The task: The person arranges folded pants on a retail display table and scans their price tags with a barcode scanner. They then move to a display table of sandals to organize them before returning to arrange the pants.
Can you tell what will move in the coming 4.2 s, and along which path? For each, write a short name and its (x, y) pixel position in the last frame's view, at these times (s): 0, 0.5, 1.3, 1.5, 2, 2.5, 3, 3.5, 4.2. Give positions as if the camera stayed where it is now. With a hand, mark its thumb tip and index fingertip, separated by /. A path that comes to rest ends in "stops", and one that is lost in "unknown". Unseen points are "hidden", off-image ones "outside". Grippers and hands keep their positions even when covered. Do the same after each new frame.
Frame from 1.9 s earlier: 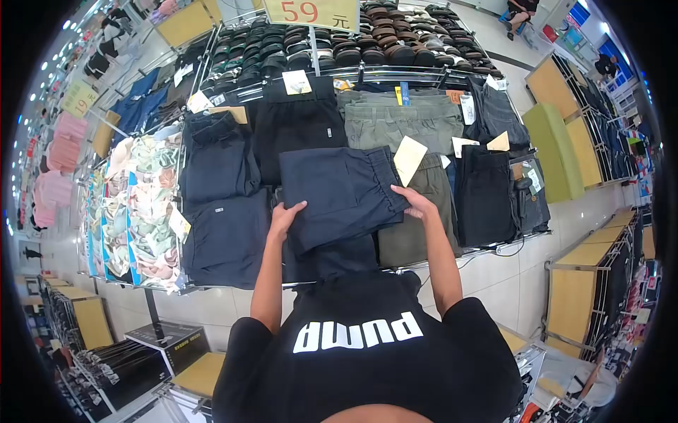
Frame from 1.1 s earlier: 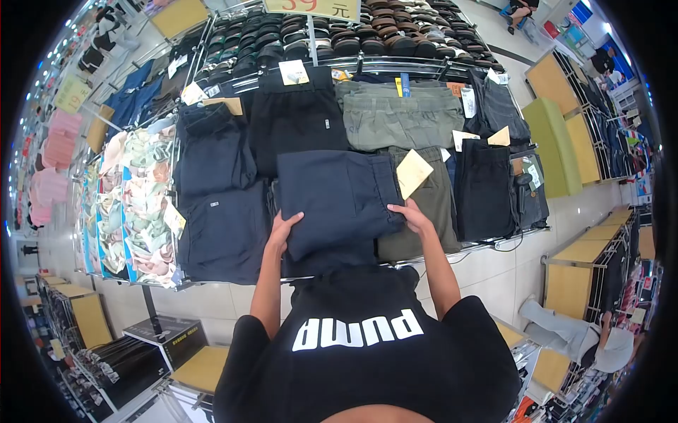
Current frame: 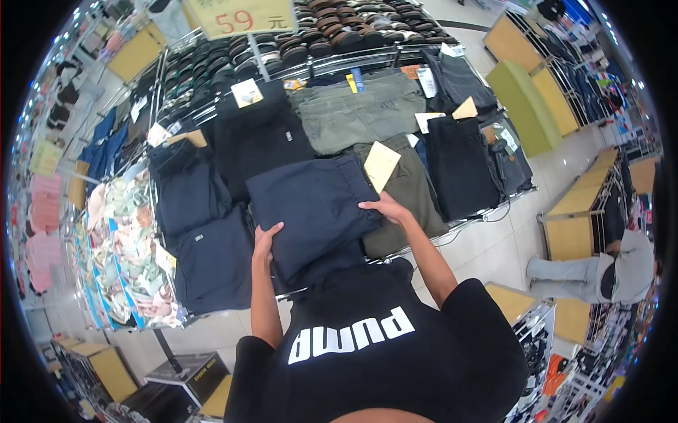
navy folded pants with tan tag: (315, 209) (325, 204) (347, 191) (346, 187) (370, 184) (383, 190) stops
navy folded pants with small logo and printed tag: (328, 265) (328, 265) (328, 265) (328, 265) (328, 265) (328, 265) (328, 265) (328, 265) (304, 234)
left hand: (283, 224)/(276, 218) (295, 222)/(283, 211) (290, 203)/(298, 200) (285, 195)/(288, 187) (331, 197)/(325, 179) (367, 251)/(357, 235) (361, 255)/(358, 250) (309, 226)/(295, 205) (277, 209)/(258, 203)
right hand: (361, 205)/(361, 192) (375, 190)/(371, 162) (374, 217)/(380, 219) (374, 203)/(376, 205) (399, 184)/(409, 164) (417, 189)/(431, 184) (438, 183)/(456, 173) (435, 190)/(455, 178) (314, 208)/(323, 184)

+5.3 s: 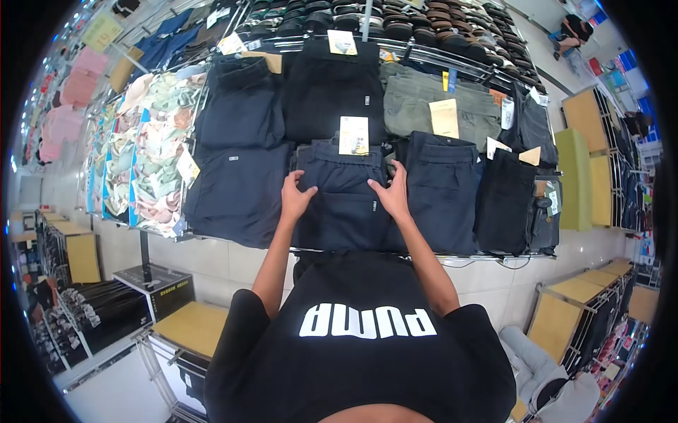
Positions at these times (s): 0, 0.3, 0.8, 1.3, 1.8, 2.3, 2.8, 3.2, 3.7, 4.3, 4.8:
black folded pants with small logo: (334, 95) (334, 95) (334, 95) (334, 95) (334, 95) (333, 90) (334, 87) (336, 55) (329, 172) (340, 190) (334, 190)
left hand: (315, 188)/(301, 172) (281, 199)/(261, 180) (236, 184)/(240, 177) (281, 155)/(274, 148) (300, 116)/(294, 124) (302, 102)/(293, 104) (327, 104)/(321, 104) (314, 45)/(314, 42) (267, 183)/(274, 165) (306, 182)/(281, 162) (365, 208)/(362, 177)
right hand: (371, 181)/(393, 159) (360, 199)/(382, 168) unknown

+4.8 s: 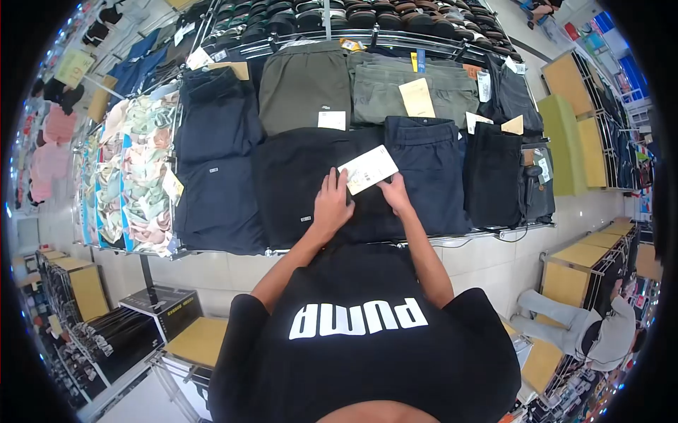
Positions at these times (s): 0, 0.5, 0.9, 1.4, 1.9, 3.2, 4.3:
black folded pants with small logo: (316, 187) (276, 191) (291, 192) (286, 191) (327, 183) (344, 185) (343, 183)
left hand: (348, 200)/(340, 169) (176, 222)/(165, 214) (194, 228)/(193, 220) (198, 220)/(188, 216) (365, 192)/(356, 177) (313, 206)/(288, 200) (299, 182)/(300, 173)
right hand: (373, 177)/(377, 164) (372, 158)/(378, 149) (396, 162)/(403, 153) (304, 199)/(290, 182) (364, 231)/(353, 215) (413, 181)/(405, 172) (389, 183)/(397, 163)

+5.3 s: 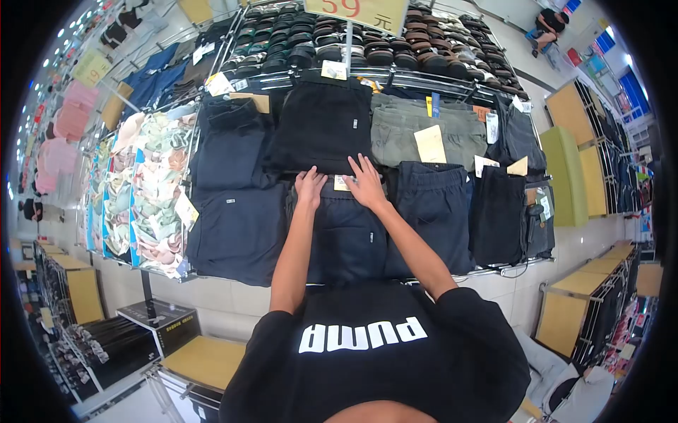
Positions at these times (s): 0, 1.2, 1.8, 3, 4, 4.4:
black barcode scanner: (533, 217) (533, 217) (472, 245) (453, 181) (380, 201) (380, 195)
right hand: (344, 180)/(352, 160) (524, 227)/(535, 224) (466, 256)/(463, 257) (444, 194)/(440, 189) (384, 214)/(380, 215) (383, 211)/(381, 215)

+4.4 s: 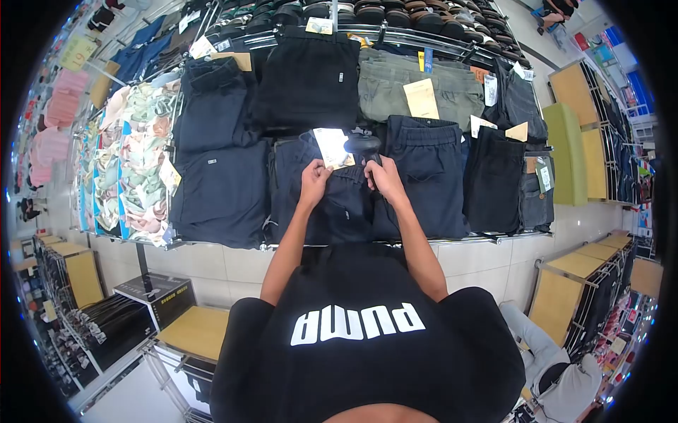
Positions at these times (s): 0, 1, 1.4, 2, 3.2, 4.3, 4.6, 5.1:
black barcode scanner: (364, 148) (341, 184) (387, 176) (408, 180) (232, 260) (156, 202) (164, 199) (160, 196)
left hand: (331, 167)/(329, 167) (348, 189)/(349, 179) (397, 192)/(392, 169) (412, 193)/(404, 163) (227, 262)/(239, 251) (159, 199)/(163, 201) (168, 197)/(173, 198) (167, 195)/(170, 197)
right hand: (368, 165)/(366, 170) (422, 106)/(425, 93) (413, 173)/(417, 169) (412, 181)/(417, 176) (308, 175)/(315, 157) (218, 231)/(210, 206) stops

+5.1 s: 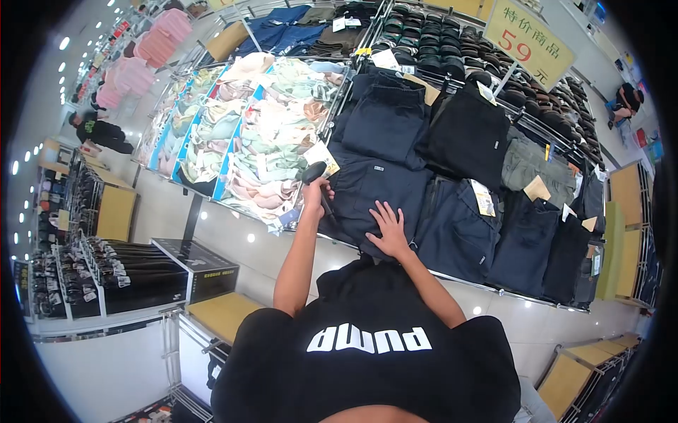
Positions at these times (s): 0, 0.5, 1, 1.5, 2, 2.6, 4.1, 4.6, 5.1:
black barcode scanner: (315, 177) (420, 204) (450, 208) (435, 198) stops
left hand: (326, 179)/(327, 182) (385, 208)/(380, 194) (352, 204)/(343, 182) stops
right hand: (368, 235)/(372, 210) (406, 210)/(405, 205) (433, 208)/(445, 205) (368, 204)/(384, 185) (366, 204)/(373, 187) (374, 206)/(382, 193) (376, 208)/(383, 195) unknown

